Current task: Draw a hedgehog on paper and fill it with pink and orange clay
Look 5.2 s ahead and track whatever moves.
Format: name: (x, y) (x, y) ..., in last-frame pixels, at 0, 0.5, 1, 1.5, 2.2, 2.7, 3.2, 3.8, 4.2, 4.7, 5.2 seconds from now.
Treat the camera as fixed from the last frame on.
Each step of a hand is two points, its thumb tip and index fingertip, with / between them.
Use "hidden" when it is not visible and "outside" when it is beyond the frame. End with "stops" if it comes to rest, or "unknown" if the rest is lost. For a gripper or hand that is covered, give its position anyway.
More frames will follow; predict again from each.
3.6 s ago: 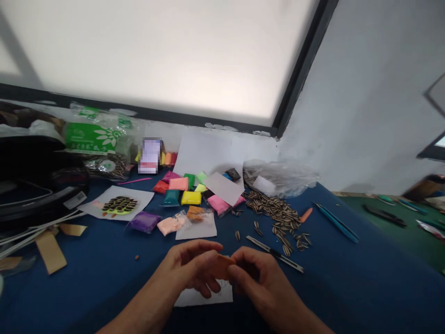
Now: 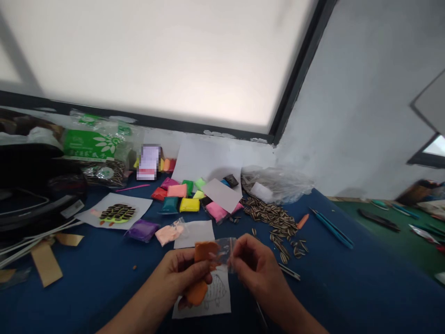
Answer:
flattened piece of orange clay: (196, 293) (194, 300) (190, 311) (184, 310) (185, 318) (184, 320) (177, 304) (175, 303) (177, 304) (177, 316) (176, 319)
small clear bag of orange clay: (212, 251) (216, 259) (219, 266) (215, 265) (216, 275) (213, 275) (212, 263) (211, 251) (213, 252) (216, 264) (213, 269)
left hand: (219, 257)/(211, 274) (222, 262)/(221, 270) (219, 259)/(222, 274) (220, 255)/(217, 270) (224, 261)/(213, 287) (225, 263)/(212, 287) (215, 248)/(207, 268) (214, 248)/(212, 257) (216, 252)/(215, 262) (222, 274)/(217, 271) (219, 282)/(214, 279)
right hand: (227, 257)/(234, 260) (226, 263)/(226, 267) (220, 262)/(224, 276) (219, 266)/(213, 269) (216, 271)/(217, 280) (217, 273)/(217, 286) (229, 253)/(232, 264) (230, 251)/(238, 256) (231, 252)/(224, 254) (224, 268)/(216, 269) (221, 278)/(219, 276)

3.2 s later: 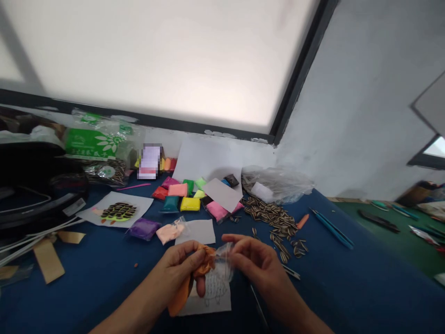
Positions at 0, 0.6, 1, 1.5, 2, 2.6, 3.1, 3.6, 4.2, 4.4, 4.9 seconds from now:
flattened piece of orange clay: (179, 301) (177, 300) (179, 301) (179, 313) (178, 316) (179, 318) (178, 315) (179, 310) (179, 312) stops
small clear bag of orange clay: (214, 261) (213, 249) (214, 251) (217, 262) (215, 267) (215, 268) (215, 269) (212, 274) (215, 267) stops
left hand: (217, 246)/(209, 266) (216, 246)/(214, 255) (218, 250)/(217, 260) (224, 272)/(218, 269) (220, 280)/(216, 278) (220, 281)/(214, 276) (223, 275)/(212, 283) (224, 264)/(213, 278) (224, 272)/(218, 270) (223, 280)/(213, 268) (225, 275)/(210, 270)
right hand: (231, 252)/(234, 263) (232, 249)/(239, 255) (233, 250)/(226, 253) (226, 267)/(218, 268) (223, 276)/(220, 275) (225, 278)/(219, 279) (226, 271)/(216, 267) (219, 276)/(222, 283) (225, 273)/(223, 281) (218, 279)/(223, 283) (215, 281)/(221, 292)

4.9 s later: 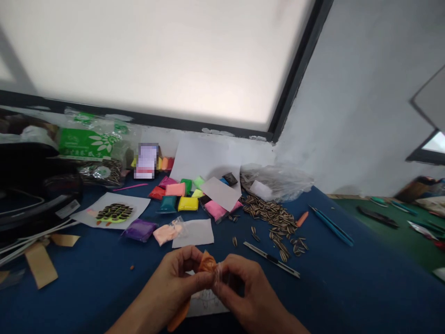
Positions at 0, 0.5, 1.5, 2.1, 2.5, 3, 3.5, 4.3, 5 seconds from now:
flattened piece of orange clay: (179, 316) (172, 311) (171, 305) (169, 298) (170, 300) (172, 304) (171, 304) (169, 296) (170, 304)
small clear bag of orange clay: (211, 266) (209, 259) (207, 250) (202, 246) (203, 246) (202, 250) (204, 255) (202, 254) (207, 264)
left hand: (222, 276)/(207, 271) (221, 272)/(212, 266) (214, 264)/(202, 253) (208, 252)/(193, 259) (210, 255)/(198, 258) (213, 262)/(209, 254) (211, 248)/(199, 271) (209, 245)/(205, 260) (215, 252)/(207, 274)
right hand: (213, 282)/(218, 293) (213, 266)/(219, 280) (241, 257)/(235, 247) (229, 249)/(226, 253) (225, 249)/(234, 268) (230, 250)/(225, 251) (233, 239)/(239, 267) (231, 245)/(232, 251) (219, 262)/(228, 280)

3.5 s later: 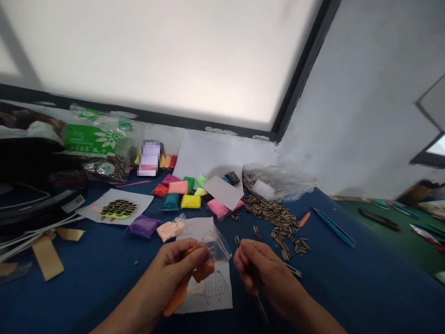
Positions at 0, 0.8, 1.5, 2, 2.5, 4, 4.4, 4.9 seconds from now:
flattened piece of orange clay: (176, 300) (174, 292) (175, 300) (182, 314) hidden (209, 266) (212, 268) (212, 274)
small clear bag of orange clay: (209, 252) (207, 251) (212, 261) (217, 260) (215, 235) (200, 227) stops
left hand: (216, 245)/(203, 268) (214, 243)/(208, 258) (219, 250)/(210, 271) (227, 274)/(219, 261) unknown
right hand: (237, 237)/(242, 265) (235, 243)/(235, 249) (223, 260)/(231, 278) (229, 250)/(236, 269) (224, 225)/(228, 240) (228, 246)/(220, 247) (221, 260)/(221, 263) (218, 264)/(214, 271)

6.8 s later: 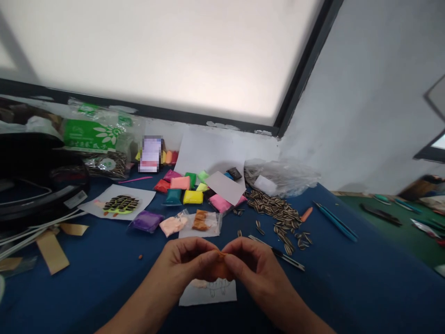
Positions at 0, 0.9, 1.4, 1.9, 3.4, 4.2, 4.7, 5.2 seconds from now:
flattened piece of orange clay: (219, 266) (221, 266) (218, 270) (220, 272) (221, 275) (218, 268) (217, 269) (222, 275)
left hand: (229, 248)/(223, 259) (236, 269)/(224, 269) (235, 277)/(223, 275) (236, 275)/(219, 271) (232, 262)/(224, 277) (232, 269)/(223, 271) (234, 274)/(223, 278) (237, 266)/(232, 288)
right hand: (222, 254)/(220, 261) (221, 255)/(225, 268) (217, 260)/(222, 271) (218, 260)/(220, 273) (223, 262)/(210, 274) (224, 256)/(224, 269) (221, 263)/(222, 274) (224, 261)/(226, 273)

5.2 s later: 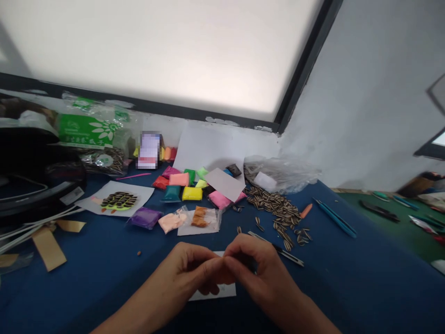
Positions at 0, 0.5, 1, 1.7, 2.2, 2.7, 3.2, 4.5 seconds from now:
flattened piece of orange clay: (222, 272) (222, 269) (220, 265) (220, 265) (221, 265) (216, 264) (220, 263) (216, 261)
left hand: (236, 262)/(231, 284) (234, 250)/(229, 269) (230, 247)/(226, 265) (232, 263)/(223, 273) (235, 263)/(222, 271) (235, 270)/(221, 273) (231, 249)/(223, 267) (232, 271)/(213, 270)
right hand: (224, 258)/(225, 269) (223, 252)/(225, 265) (223, 254)/(227, 263) (221, 252)/(220, 251) (225, 247)/(223, 263) (220, 257)/(217, 261) (220, 252)/(226, 265) (220, 254)/(219, 258)

